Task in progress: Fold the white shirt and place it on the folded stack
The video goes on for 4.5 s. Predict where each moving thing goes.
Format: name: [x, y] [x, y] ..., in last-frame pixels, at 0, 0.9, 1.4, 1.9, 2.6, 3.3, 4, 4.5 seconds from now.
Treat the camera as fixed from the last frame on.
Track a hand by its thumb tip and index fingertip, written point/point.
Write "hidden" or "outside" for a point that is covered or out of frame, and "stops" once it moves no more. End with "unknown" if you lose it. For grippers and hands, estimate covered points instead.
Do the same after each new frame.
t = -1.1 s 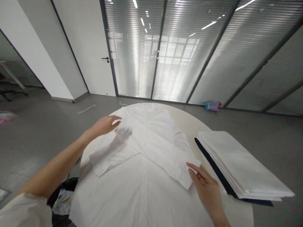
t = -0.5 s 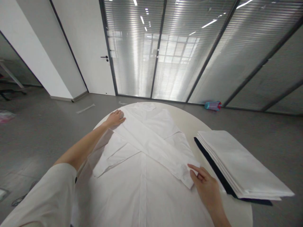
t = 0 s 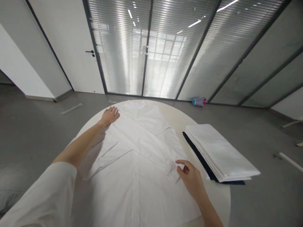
left hand: [119, 114]/[118, 109] [133, 147]/[140, 134] [132, 154]/[136, 154] [132, 131]/[135, 128] [132, 137]/[133, 124] [163, 172]/[160, 173] [152, 154]/[156, 153] [150, 153]/[148, 153]
right hand: [178, 167]/[175, 163] [179, 169]/[175, 165] [181, 168]/[176, 163] [153, 146]/[152, 144] [154, 160]/[161, 146] [174, 163]/[170, 154] [169, 164]/[165, 164] [168, 168]/[165, 170]

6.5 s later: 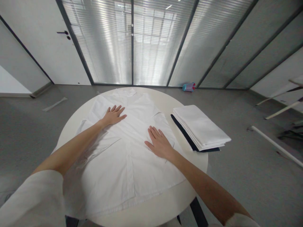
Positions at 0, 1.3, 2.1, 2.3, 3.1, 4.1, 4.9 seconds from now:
left hand: [126, 115]/[124, 108] [90, 161]/[89, 143] [107, 145]/[108, 132] [107, 146]/[109, 133] unknown
right hand: [145, 141]/[147, 129] [156, 152]/[155, 136] [158, 158]/[158, 142] unknown

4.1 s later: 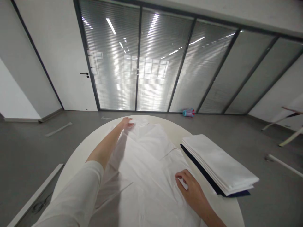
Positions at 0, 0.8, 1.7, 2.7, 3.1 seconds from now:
white long-sleeved shirt: [141, 172] [140, 177] [137, 172] [138, 181] [140, 199]
left hand: [133, 117]/[133, 118] [129, 131]/[133, 130] [134, 130]/[134, 125] outside outside
right hand: [178, 178]/[175, 179] [146, 129]/[145, 127] [137, 128]/[144, 123] [163, 132]/[161, 132] [166, 144]/[163, 143]

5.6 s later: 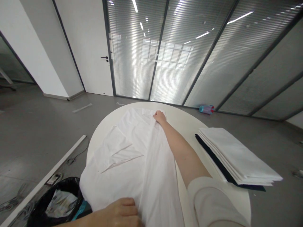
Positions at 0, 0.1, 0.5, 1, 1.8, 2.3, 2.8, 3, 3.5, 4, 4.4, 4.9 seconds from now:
white long-sleeved shirt: [140, 161] [139, 160] [139, 161] [140, 157] [147, 149] [145, 155] [148, 150] [150, 152] [149, 165] [157, 181] [155, 171] [154, 170]
right hand: [155, 116]/[155, 116] [154, 116]/[154, 116] [153, 113]/[154, 114] [154, 116]/[156, 112] [157, 114]/[161, 111] unknown

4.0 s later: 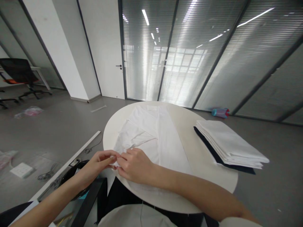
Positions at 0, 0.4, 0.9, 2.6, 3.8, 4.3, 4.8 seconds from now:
white long-sleeved shirt: [151, 146] [152, 145] [152, 145] [154, 146] [155, 153] [156, 153] [158, 149]
left hand: [119, 158]/[122, 159] [122, 128]/[120, 129] [125, 133]/[121, 133] [137, 112]/[133, 112] [156, 113]/[154, 110] [156, 112]/[154, 111] [155, 108]/[154, 109]
right hand: [115, 169]/[119, 163] [119, 163]/[121, 160] [123, 165]/[126, 163] [128, 162]/[132, 163] unknown

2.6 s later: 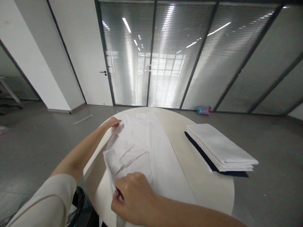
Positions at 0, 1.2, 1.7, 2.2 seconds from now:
left hand: [124, 123]/[120, 123] [145, 120]/[143, 117] [145, 119]/[143, 118] [143, 116]/[142, 116]

